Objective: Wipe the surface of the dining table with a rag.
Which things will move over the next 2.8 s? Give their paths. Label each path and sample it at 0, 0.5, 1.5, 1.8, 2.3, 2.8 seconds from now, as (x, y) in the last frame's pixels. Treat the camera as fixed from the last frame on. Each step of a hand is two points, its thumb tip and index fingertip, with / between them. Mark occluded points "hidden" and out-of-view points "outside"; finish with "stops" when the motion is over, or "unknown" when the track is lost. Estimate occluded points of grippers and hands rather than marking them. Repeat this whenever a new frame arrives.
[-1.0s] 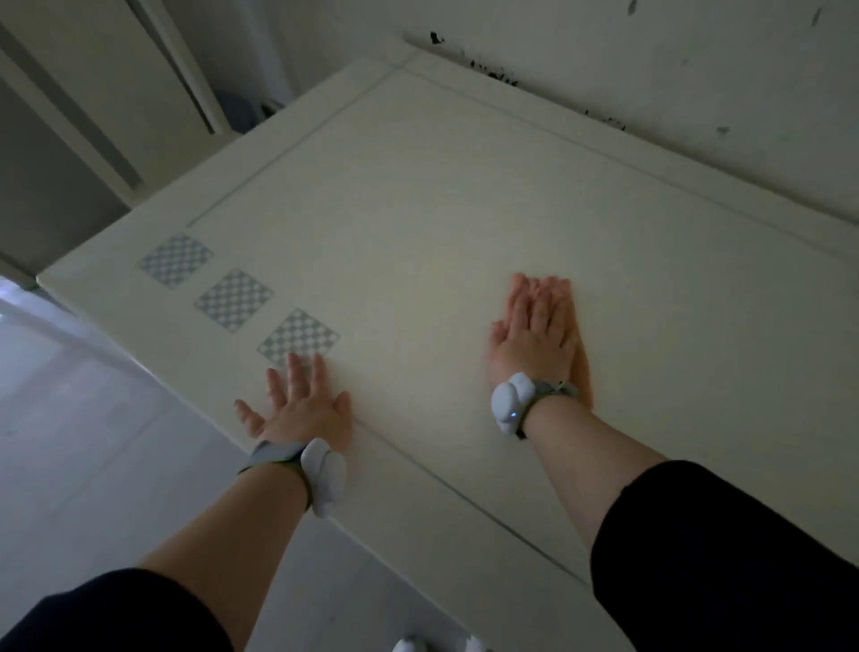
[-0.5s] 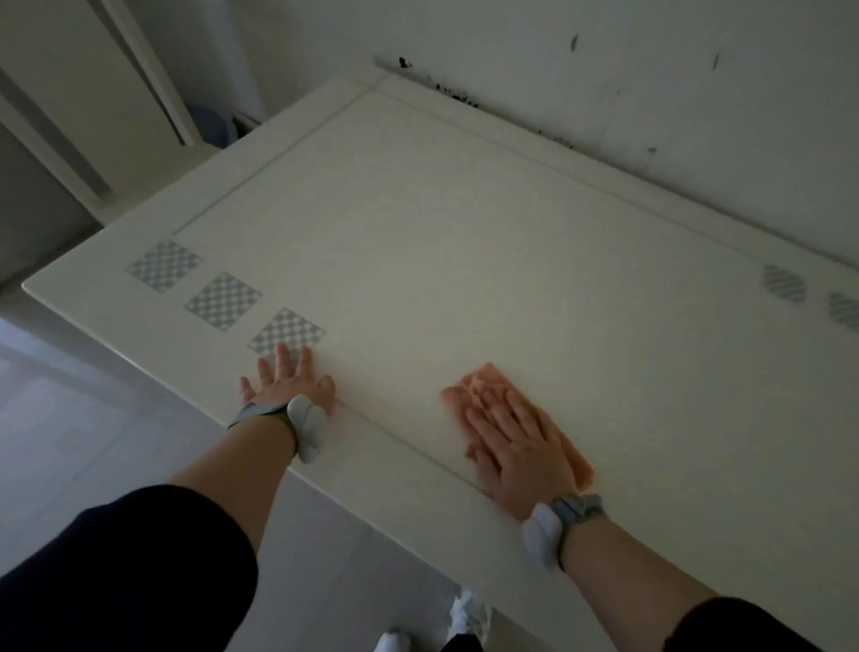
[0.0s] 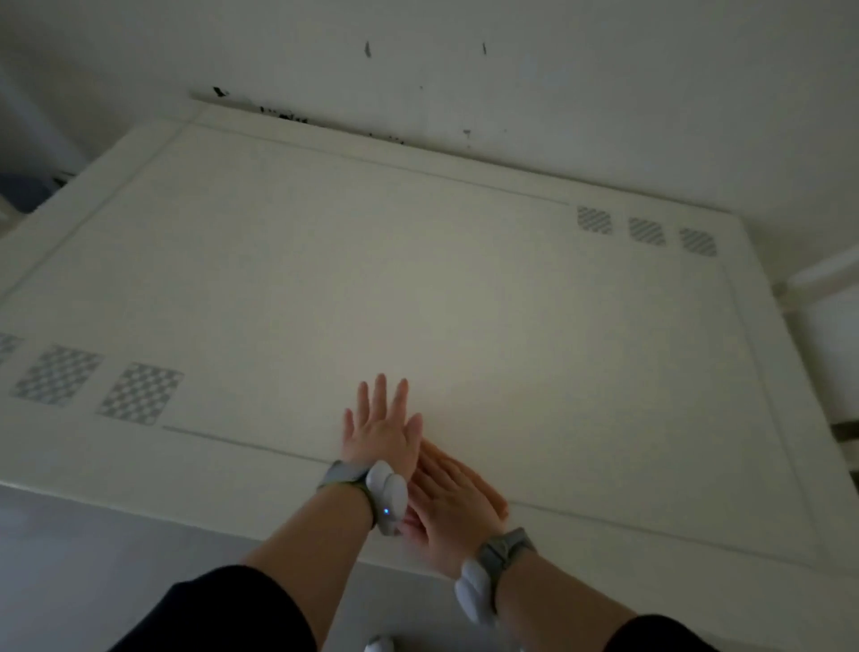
pink-orange rag: (459, 484) (594, 522) (749, 464) (767, 409) (838, 555) outside
left hand: (413, 410)/(399, 373) (544, 457)/(531, 412) (648, 472)/(614, 430) (649, 473)/(617, 428) (650, 484)/(611, 448) (709, 518)/(666, 464)
right hand: (396, 526)/(388, 473) (538, 564)/(524, 510) (741, 494)/(709, 460) (743, 419)/(741, 387) (831, 585)/(801, 525) outside

